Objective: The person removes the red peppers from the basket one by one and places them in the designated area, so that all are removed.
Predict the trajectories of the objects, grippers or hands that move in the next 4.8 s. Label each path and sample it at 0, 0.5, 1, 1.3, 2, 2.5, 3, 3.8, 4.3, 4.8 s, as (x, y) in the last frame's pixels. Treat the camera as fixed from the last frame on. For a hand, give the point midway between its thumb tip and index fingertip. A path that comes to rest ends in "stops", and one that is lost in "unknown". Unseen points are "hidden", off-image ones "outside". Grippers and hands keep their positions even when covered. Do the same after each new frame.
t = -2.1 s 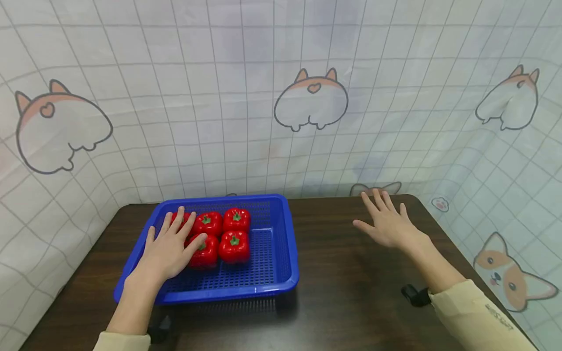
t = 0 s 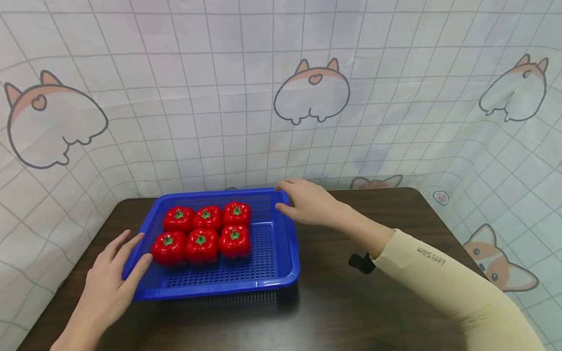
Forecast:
red bell pepper: (234, 241) (234, 241) (234, 241) (234, 241) (234, 245) (235, 245) (237, 242) (262, 219) (287, 201) (307, 201)
left hand: (152, 241) (150, 251) stops
right hand: (275, 199) (243, 211) (224, 227) (224, 232) (228, 243) (230, 244) (231, 238) (257, 216) (282, 196) (303, 196)

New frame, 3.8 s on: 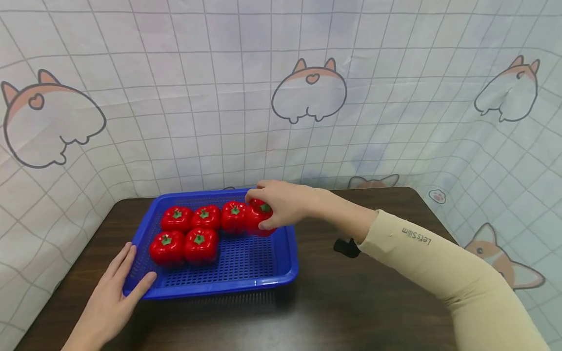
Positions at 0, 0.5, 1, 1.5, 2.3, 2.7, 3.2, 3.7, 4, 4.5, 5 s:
red bell pepper: (260, 217) (285, 199) (304, 199) (308, 207) (302, 213) stops
right hand: (254, 214) (280, 195) (301, 195) (302, 204) (298, 210) (296, 203) (276, 183) (245, 192) (235, 202) (229, 212) (230, 217)

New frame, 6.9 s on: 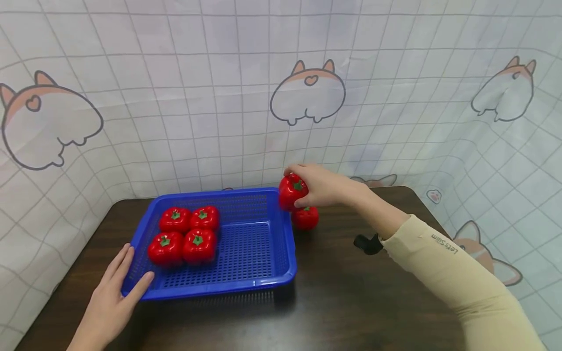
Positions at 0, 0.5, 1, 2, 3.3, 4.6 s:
red bell pepper: (293, 192) (319, 186) (331, 195) (330, 213) stops
right hand: (290, 190) (315, 185) (327, 194) (324, 209) (287, 188) (206, 234)

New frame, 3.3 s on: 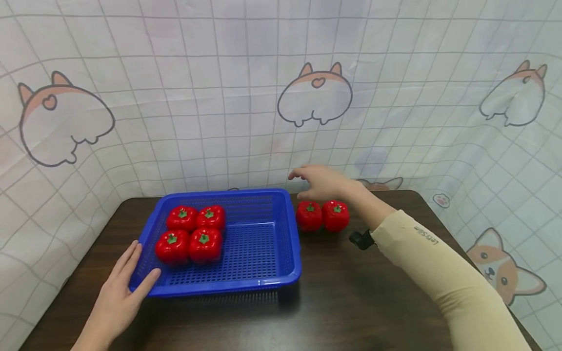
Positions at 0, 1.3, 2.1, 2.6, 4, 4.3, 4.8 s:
red bell pepper: (205, 246) (205, 246) (206, 249) (212, 253) (247, 235) (262, 226) (293, 216)
right hand: (293, 189) (212, 233) (205, 247) (210, 251) (246, 233) (259, 224) (289, 212)

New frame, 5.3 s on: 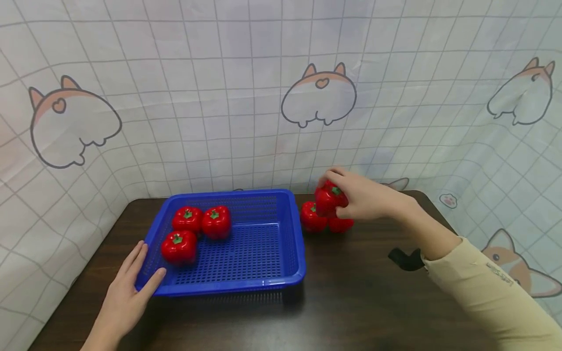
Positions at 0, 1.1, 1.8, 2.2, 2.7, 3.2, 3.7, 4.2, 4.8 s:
red bell pepper: (331, 199) (371, 208) (369, 215) (365, 216) stops
right hand: (326, 199) (364, 206) (361, 211) (358, 210) (344, 194) (302, 194) (262, 201) (228, 210) (216, 217)

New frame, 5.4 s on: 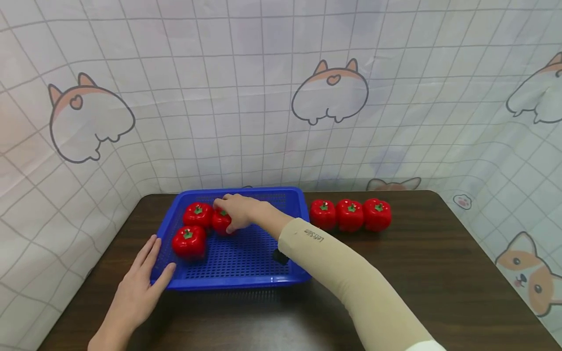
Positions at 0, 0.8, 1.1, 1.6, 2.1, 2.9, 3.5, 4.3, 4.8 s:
red bell pepper: (225, 220) (234, 220) (239, 212) (276, 202) (311, 201) (333, 224) (330, 238) stops
right hand: (223, 219) (231, 217) (238, 211) (272, 202) (306, 200) (327, 222) (324, 237) (319, 229) (294, 215)

